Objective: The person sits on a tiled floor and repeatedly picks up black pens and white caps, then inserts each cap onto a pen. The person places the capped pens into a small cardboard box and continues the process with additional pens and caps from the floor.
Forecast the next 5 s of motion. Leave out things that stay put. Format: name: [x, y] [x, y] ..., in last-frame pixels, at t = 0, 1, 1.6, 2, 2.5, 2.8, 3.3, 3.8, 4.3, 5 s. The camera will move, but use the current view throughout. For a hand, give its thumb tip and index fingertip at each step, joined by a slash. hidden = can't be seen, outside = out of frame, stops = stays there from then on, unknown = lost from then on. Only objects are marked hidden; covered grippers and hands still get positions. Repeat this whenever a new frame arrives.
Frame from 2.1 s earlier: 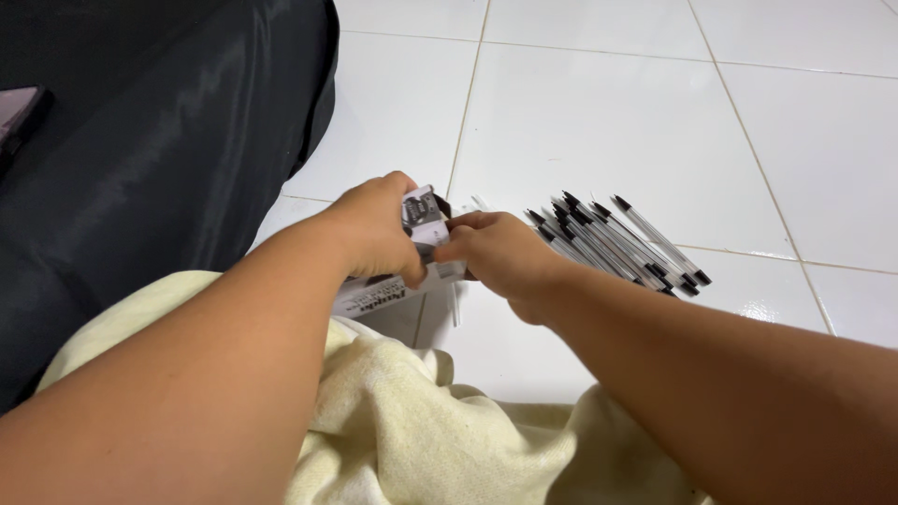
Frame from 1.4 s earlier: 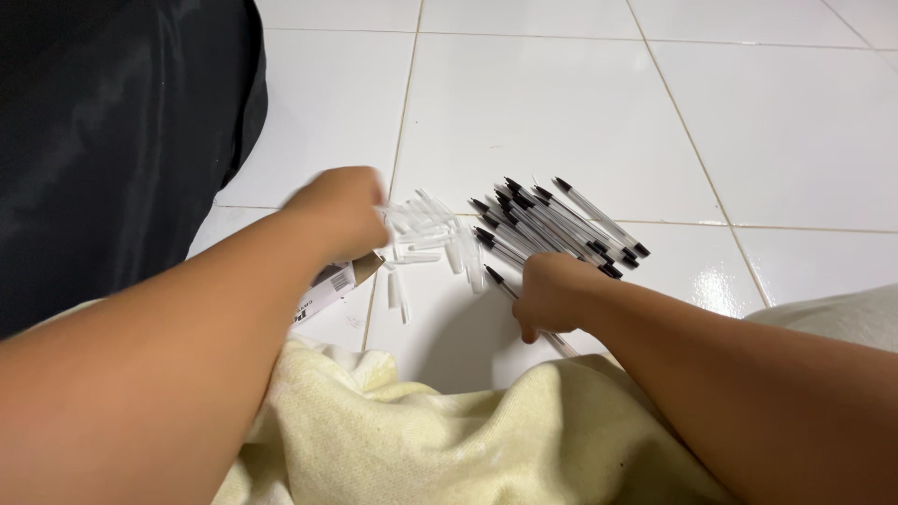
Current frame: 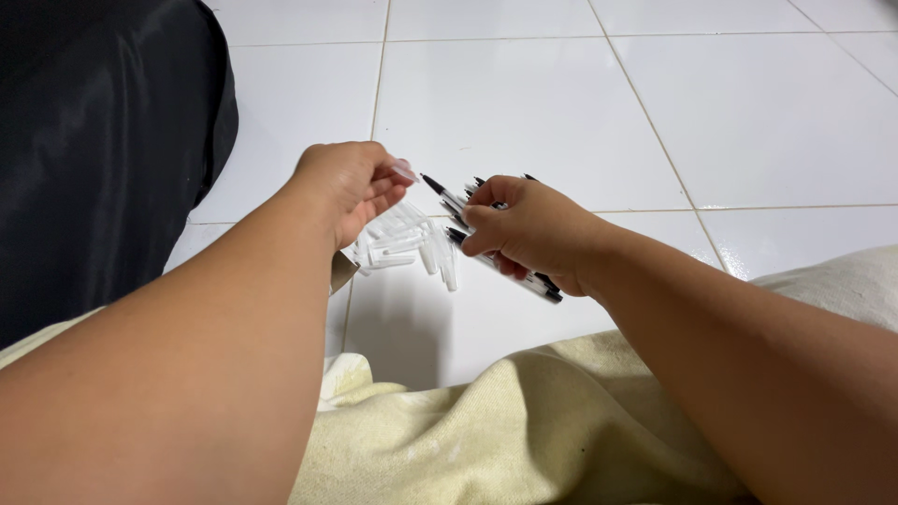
small cardboard pen box: [341, 271] hidden [270, 287] [280, 271] [287, 254] [265, 245] [288, 251] [268, 258] [254, 258] [269, 274]
black ballpoint pen: [480, 224] [492, 270] [433, 254] [409, 173] [387, 188] [414, 169] [386, 207] hidden hidden [413, 240]
translucent white pen cap: [403, 171] [452, 224] [455, 191] [470, 142] [449, 156] [480, 140] [432, 180] hidden hidden hidden
left hand: [394, 163]/[397, 165] [446, 210]/[441, 206] [310, 316]/[302, 242] [286, 315]/[310, 204] [306, 302]/[331, 177] [297, 296]/[329, 173] [326, 295]/[323, 163] [321, 306]/[352, 171] [304, 307]/[337, 188] [295, 318]/[343, 204]
right hand: [462, 233]/[463, 229] [461, 252]/[459, 243] [441, 263]/[472, 181] [422, 172]/[484, 136] [417, 161]/[462, 148] [445, 146]/[493, 136] [408, 188]/[441, 176] [368, 237]/[357, 233] [369, 240]/[366, 239] [396, 256]/[380, 241]

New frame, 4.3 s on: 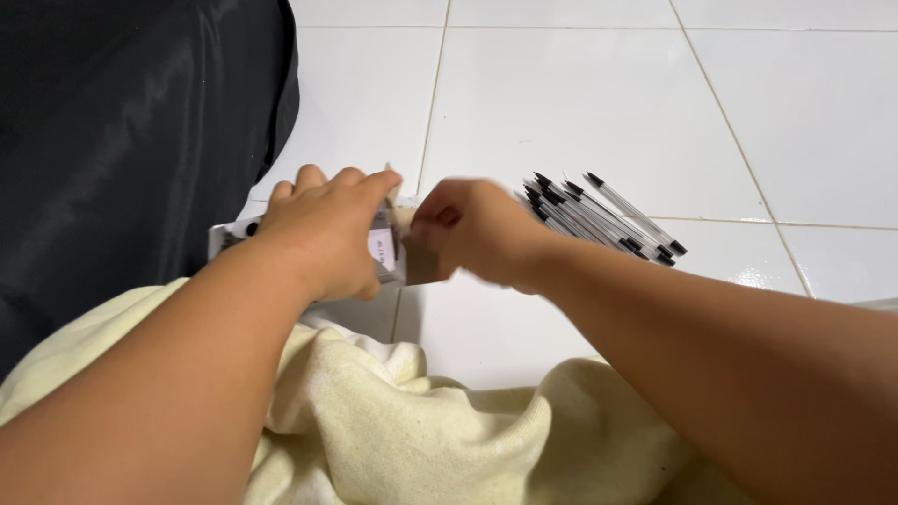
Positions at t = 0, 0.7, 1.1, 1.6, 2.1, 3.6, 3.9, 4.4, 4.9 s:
small cardboard pen box: [323, 250] [334, 266] [325, 265] [329, 260] [334, 254] [350, 238] stops
black ballpoint pen: hidden [477, 236] [453, 248] [467, 239] [434, 219] hidden hidden hidden hidden
black ballpoint pen: hidden hidden hidden hidden hidden [551, 263] [556, 269] [546, 265] [577, 207]
left hand: [363, 299]/[396, 182] [356, 309]/[402, 197] [350, 311]/[405, 201] [365, 297]/[419, 201] [378, 303]/[417, 188] [473, 262]/[473, 251] [470, 255]/[466, 253] [484, 233]/[480, 248] [467, 197]/[471, 210]
right hand: [427, 235]/[422, 234] [454, 252]/[437, 236] [462, 259]/[416, 235] [464, 256]/[443, 233] [470, 214]/[458, 187] [565, 293]/[575, 268] [553, 282]/[563, 254] [547, 264]/[556, 251] [576, 222]/[574, 208]

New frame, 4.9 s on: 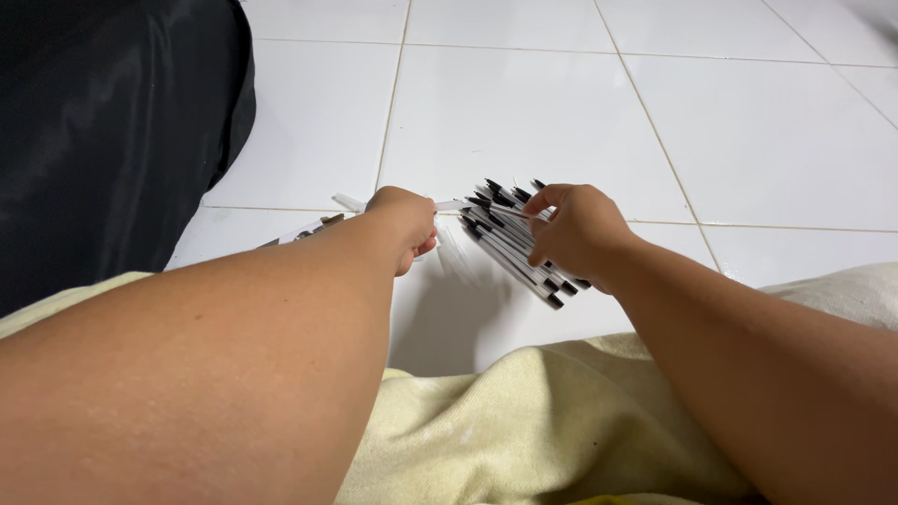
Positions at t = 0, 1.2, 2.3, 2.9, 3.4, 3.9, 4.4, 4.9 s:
small cardboard pen box: [306, 233] [306, 233] [392, 260] [391, 265] [305, 265] [335, 282] stops
black ballpoint pen: [530, 216] [489, 245] [518, 177] hidden hidden hidden hidden hidden
black ballpoint pen: hidden hidden hidden hidden [507, 265] [507, 268] [499, 252] [483, 251]
translucent white pen cap: [448, 206] [463, 221] [568, 151] hidden hidden hidden hidden hidden
left hand: [428, 205]/[432, 217] [455, 199]/[458, 213] [394, 295]/[417, 197] [404, 306]/[419, 218] [291, 299]/[275, 222] [394, 245]/[420, 240] [414, 256]/[430, 252] [390, 205]/[391, 208]
right hand: [529, 230]/[528, 218] [482, 250]/[484, 236] [504, 205]/[583, 137] [450, 230]/[445, 211] [508, 272]/[514, 259] [521, 307]/[531, 291] [499, 274]/[510, 266] [475, 257]/[473, 260]

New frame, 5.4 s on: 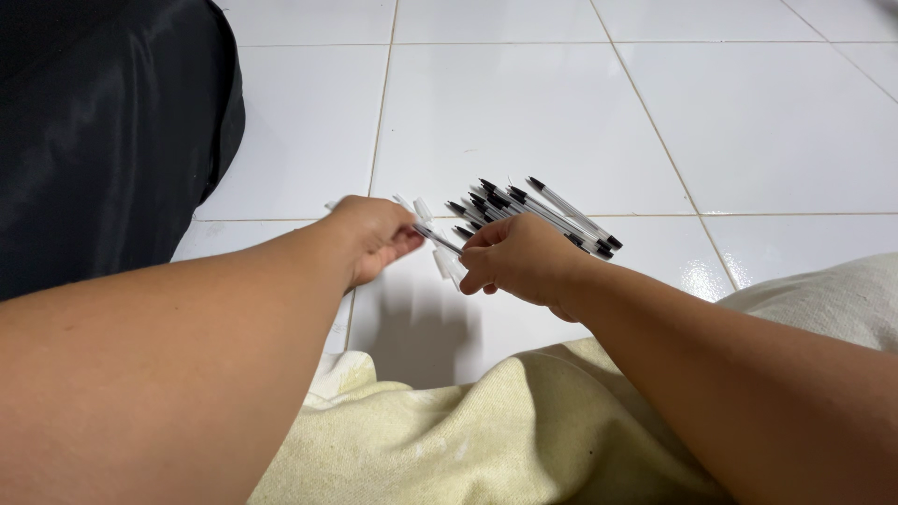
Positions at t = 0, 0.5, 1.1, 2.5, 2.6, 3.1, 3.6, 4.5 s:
small cardboard pen box: hidden hidden [323, 286] [394, 234] [392, 236] [401, 246] [415, 256] [300, 272]
black ballpoint pen: [474, 258] [476, 265] [502, 213] [515, 242] [507, 247] [512, 244] [481, 216] hidden
translucent white pen cap: [420, 229] [433, 244] [449, 242] [566, 261] [553, 268] [558, 258] hidden hidden
left hand: [409, 215]/[409, 216] [426, 224]/[427, 230] [341, 277]/[318, 254] [402, 281]/[426, 186] [399, 283]/[420, 188] [414, 293]/[427, 207] [434, 296]/[440, 225] [309, 306]/[280, 256]
right hand: [460, 277]/[460, 272] [473, 282]/[465, 268] [522, 205]/[561, 177] [516, 237]/[475, 223] [512, 255]/[475, 235] [507, 257]/[489, 232] [485, 208]/[498, 200] [511, 300]/[519, 266]

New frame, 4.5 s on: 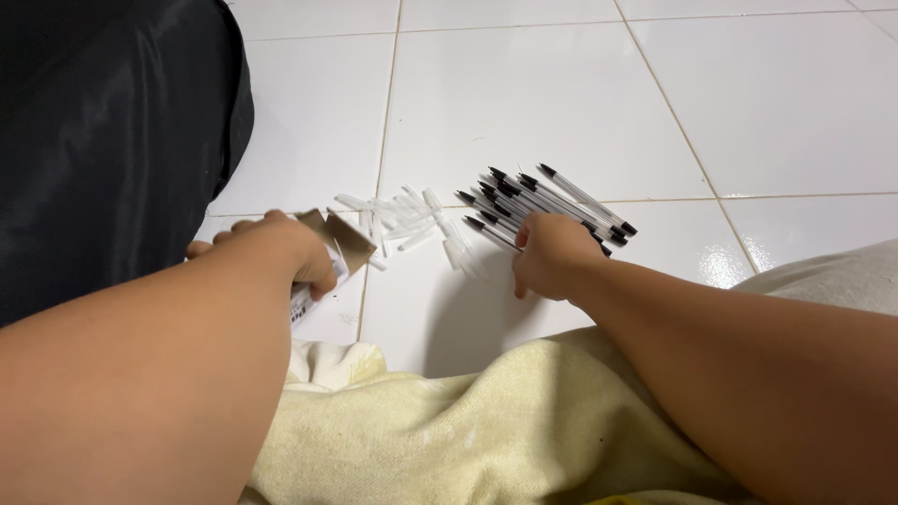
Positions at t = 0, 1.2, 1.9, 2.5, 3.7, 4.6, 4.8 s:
small cardboard pen box: [302, 267] [302, 247] [302, 247] [302, 247] [302, 247] [323, 275] [325, 278]
black ballpoint pen: [512, 248] [515, 268] [518, 271] [488, 250] [483, 249] [487, 216] [492, 210]
translucent white pen cap: hidden hidden hidden [416, 204] [456, 193] hidden hidden
left hand: [314, 300]/[284, 251] [472, 256]/[453, 251] [468, 279]/[459, 273] [406, 194]/[408, 199] [469, 212]/[457, 188] [438, 222]/[398, 189] [364, 276]/[300, 215]
right hand: [518, 288]/[525, 253] [512, 300]/[526, 283] [508, 289]/[523, 284] [480, 267]/[471, 245] [476, 246]/[483, 242] [528, 202]/[563, 177] [537, 199]/[582, 178]

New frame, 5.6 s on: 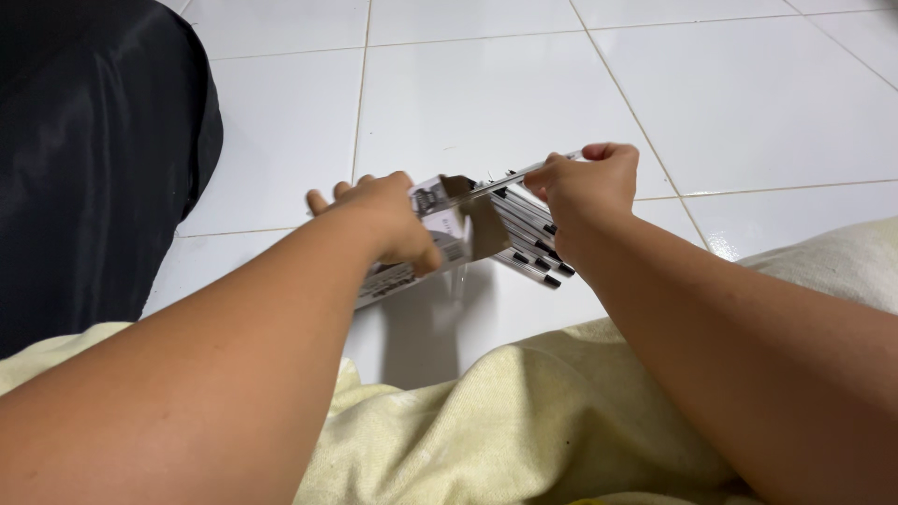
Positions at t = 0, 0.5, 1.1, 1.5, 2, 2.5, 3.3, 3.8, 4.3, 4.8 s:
small cardboard pen box: [407, 245] [423, 235] [424, 243] [392, 236] [272, 280] [260, 273] [240, 261] hidden hidden hidden
black ballpoint pen: hidden hidden hidden [502, 257] [502, 257] [498, 250] [492, 260] [493, 208] [455, 222] [450, 231]
translucent white pen cap: hidden hidden hidden hidden hidden hidden hidden [357, 222] [354, 215] [391, 227]
left hand: [425, 279]/[406, 217] [453, 275]/[446, 208] [457, 281]/[453, 206] [407, 271]/[376, 197] [277, 314]/[212, 258] [308, 220]/[335, 205] [332, 270]/[339, 271] [361, 224]/[348, 210] [356, 217]/[341, 205] [382, 218]/[377, 218]
right hand: [531, 179]/[585, 155] [496, 194]/[528, 176] [474, 193]/[471, 200] [482, 180]/[485, 159] [485, 213]/[489, 199] [500, 264]/[503, 240] [516, 307]/[514, 278] [490, 223]/[497, 216] [471, 239]/[469, 228] [461, 239]/[459, 235]

